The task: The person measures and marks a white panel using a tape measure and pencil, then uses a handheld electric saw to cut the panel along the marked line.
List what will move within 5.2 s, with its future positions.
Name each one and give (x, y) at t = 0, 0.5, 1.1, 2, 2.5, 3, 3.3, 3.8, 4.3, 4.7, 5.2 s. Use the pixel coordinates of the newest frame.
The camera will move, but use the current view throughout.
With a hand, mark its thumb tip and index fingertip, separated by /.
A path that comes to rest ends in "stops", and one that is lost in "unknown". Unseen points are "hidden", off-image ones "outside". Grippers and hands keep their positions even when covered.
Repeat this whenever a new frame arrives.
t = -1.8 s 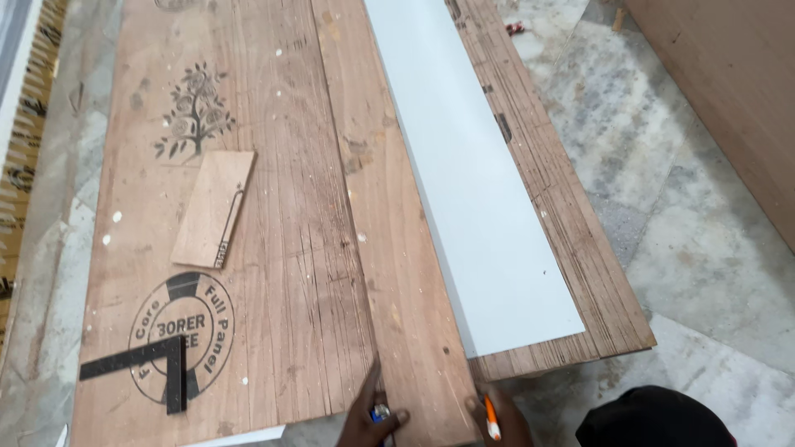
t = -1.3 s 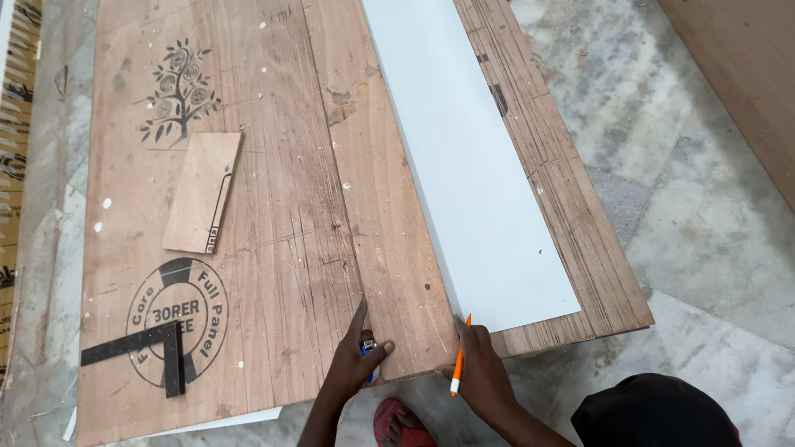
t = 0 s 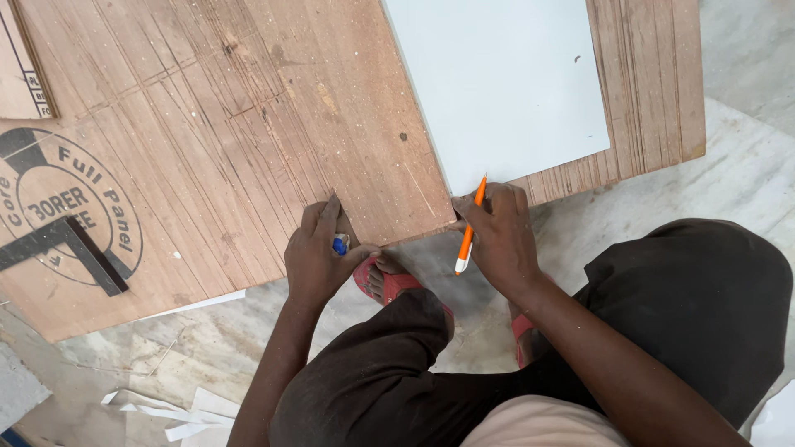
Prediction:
long plywood strip: (352, 112) (339, 114) (338, 109) (303, 1) outside outside outside outside outside outside (332, 109)
orange pen: (472, 225) (469, 225) (470, 225) (470, 226) (468, 224) (460, 219) (475, 201) (462, 209) (455, 216) (456, 222) (458, 236)
blue tape measure: (339, 245) (339, 245) (341, 246) (341, 243) (342, 239) (345, 234) (336, 239) (348, 237) (345, 241) (349, 230) (345, 251)
left hand: (378, 256)/(332, 197) (377, 257)/(332, 199) (379, 257)/(334, 201) (373, 249)/(336, 198) (383, 248)/(333, 184) (376, 225)/(344, 188) (352, 207)/(346, 183) (366, 213)/(369, 205) (363, 217)/(363, 213) (373, 215)/(354, 226) (380, 263)/(345, 241)
right hand: (469, 221)/(456, 199) (461, 223)/(456, 202) (468, 222)/(458, 203) (470, 221)/(465, 206) (468, 218)/(459, 197) (454, 206)/(455, 193) (445, 195)/(461, 166) (444, 205)/(456, 172) (437, 211)/(448, 179) (448, 221)/(452, 184) (458, 242)/(452, 204)

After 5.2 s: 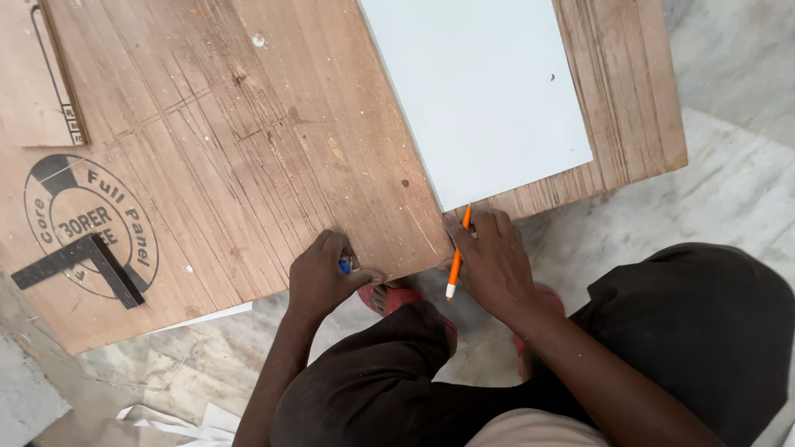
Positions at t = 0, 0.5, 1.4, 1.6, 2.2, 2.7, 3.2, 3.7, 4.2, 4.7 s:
long plywood strip: (342, 130) (340, 138) outside outside outside stops
orange pen: (458, 252) (463, 248) (461, 236) (459, 225) (455, 209) (459, 210) (464, 184) (450, 195) (446, 193) (441, 181)
blue tape measure: (345, 264) (346, 262) (353, 250) (360, 252) hidden hidden (282, 226) hidden hidden hidden
left hand: (380, 279)/(346, 255) (385, 275)/(345, 255) (384, 264)/(350, 244) (393, 268)/(356, 247) (397, 275)/(364, 247) (345, 247)/(322, 223) (307, 138)/(277, 107) outside outside outside
right hand: (459, 258)/(452, 219) (454, 258)/(452, 214) (453, 243)/(460, 216) (452, 239)/(454, 185) (461, 220)/(451, 184) (471, 218)/(454, 181) (459, 201)/(455, 169) (441, 206)/(442, 167) (427, 209)/(437, 166) (414, 205)/(433, 156)

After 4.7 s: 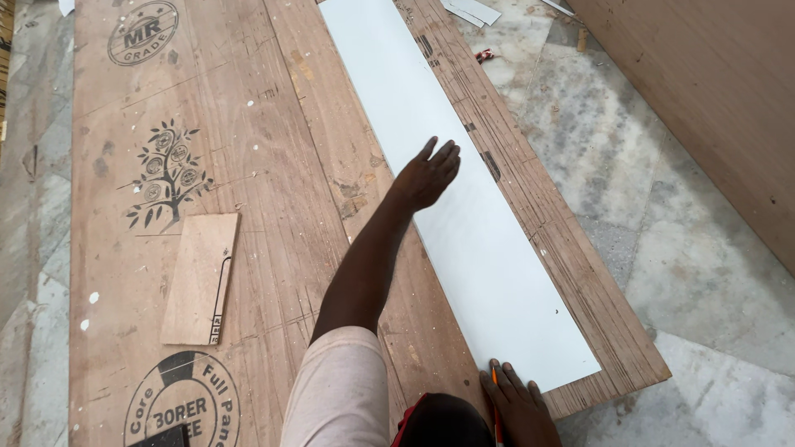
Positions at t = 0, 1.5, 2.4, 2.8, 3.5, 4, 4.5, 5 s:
long plywood strip: (370, 205) (370, 205) (366, 193) (373, 146) (373, 146) (378, 185) stops
left hand: (449, 179)/(457, 154) (446, 150)/(416, 116) (329, 175)/(299, 165) (406, 186)/(386, 145) (426, 168)/(398, 140) (314, 171)/(272, 170) (312, 174)/(271, 172) (330, 178)/(290, 167)
right hand: (475, 418)/(485, 371) (478, 415)/(484, 376) (481, 399)/(486, 366) (480, 418)/(484, 381) (475, 409)/(479, 377) stops

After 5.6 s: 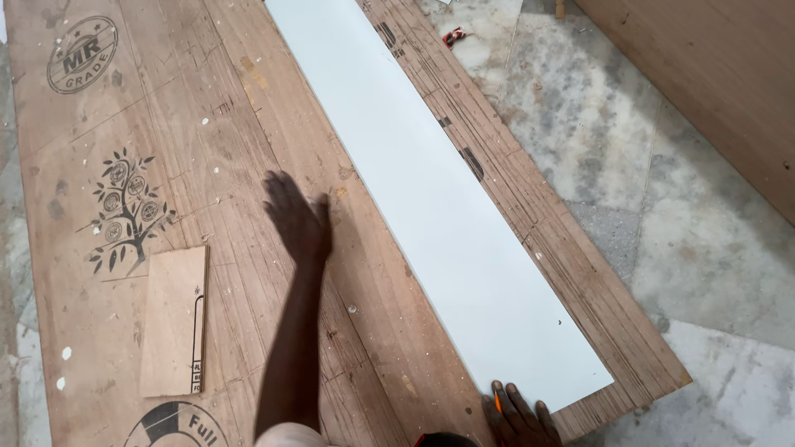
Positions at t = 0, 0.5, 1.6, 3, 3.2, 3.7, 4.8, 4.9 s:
orange pen: (498, 406) (497, 397) (497, 416) (543, 389) (459, 343) (287, 325) stops
left hand: (327, 197)/(283, 176) (284, 204)/(240, 202) (376, 226)/(340, 198) (477, 433)/(442, 342) (481, 426)/(447, 346) (473, 420)/(433, 332) (448, 343)/(413, 314) (446, 346)/(410, 316)
right hand: (492, 432)/(488, 397) (490, 424)/(489, 390) (494, 433)/(483, 388) (536, 367)/(522, 344) (463, 323)/(449, 303) (432, 296)/(429, 290) (407, 43)/(385, 20) (403, 41)/(385, 17)

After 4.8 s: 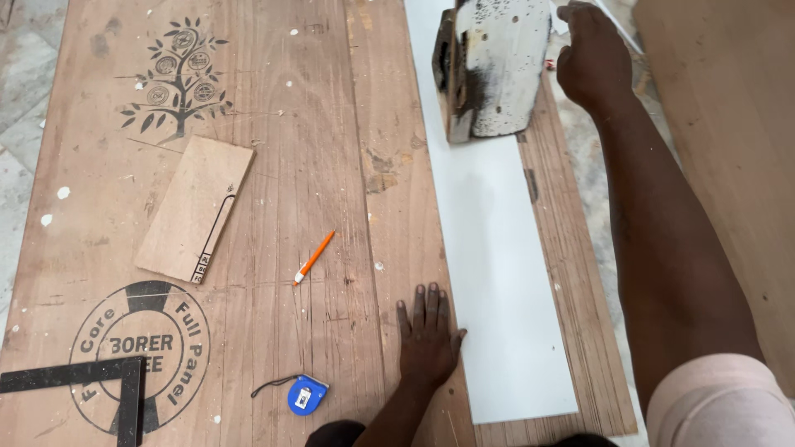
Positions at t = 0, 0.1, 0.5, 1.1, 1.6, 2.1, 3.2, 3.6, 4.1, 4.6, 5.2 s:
green electric saw with wooden base plate: (492, 68) (492, 68) (497, 53) (517, 88) (605, 273) (592, 391) (559, 370) (574, 370) (543, 365) (554, 363) (544, 348)
left hand: (464, 328)/(440, 292) (464, 331)/(440, 294) (471, 355)/(445, 315) (469, 357)/(448, 316) (466, 325)/(452, 292) (452, 322)/(448, 291) (451, 320)/(447, 288) (453, 315)/(448, 283) (446, 321)/(440, 291) (444, 316)/(438, 284) (443, 311)/(436, 277)
right hand: (571, 49)/(567, 14) (559, 40)/(557, 6) outside (510, 24)/(519, 19) (691, 244)/(718, 266) outside outside outside outside (631, 436)/(602, 441) (631, 408)/(618, 397)

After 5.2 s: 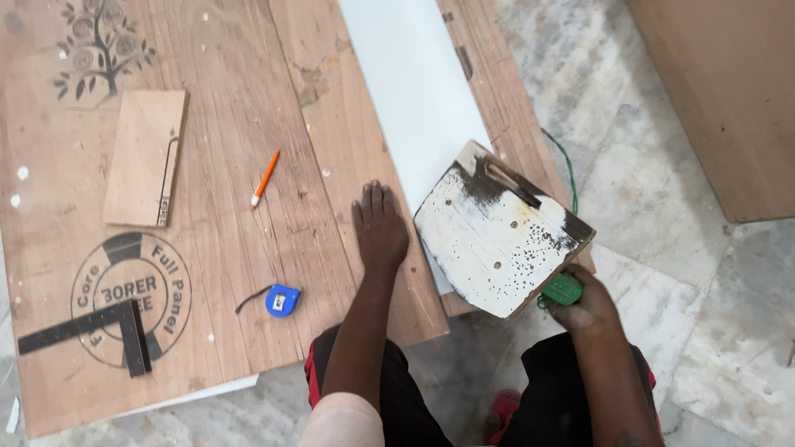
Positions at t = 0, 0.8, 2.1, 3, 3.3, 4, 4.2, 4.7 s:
green electric saw with wooden base plate: (502, 233) (529, 284) (491, 317) (487, 319) (488, 321) (494, 279) (493, 283) (490, 275)
left hand: (395, 213)/(383, 185) (397, 220)/(388, 192) (406, 239)/(384, 194) (407, 255)/(386, 188) (406, 253)/(387, 187) (391, 240)/(365, 174) (393, 242)/(367, 175) (393, 235)/(367, 167)
right hand: (573, 262)/(562, 257) (547, 329)/(560, 293) (495, 377)/(496, 368) (491, 377)/(495, 369) (495, 367)/(499, 359) (487, 304)/(497, 292) (484, 303)/(498, 289) (484, 314)/(508, 296)

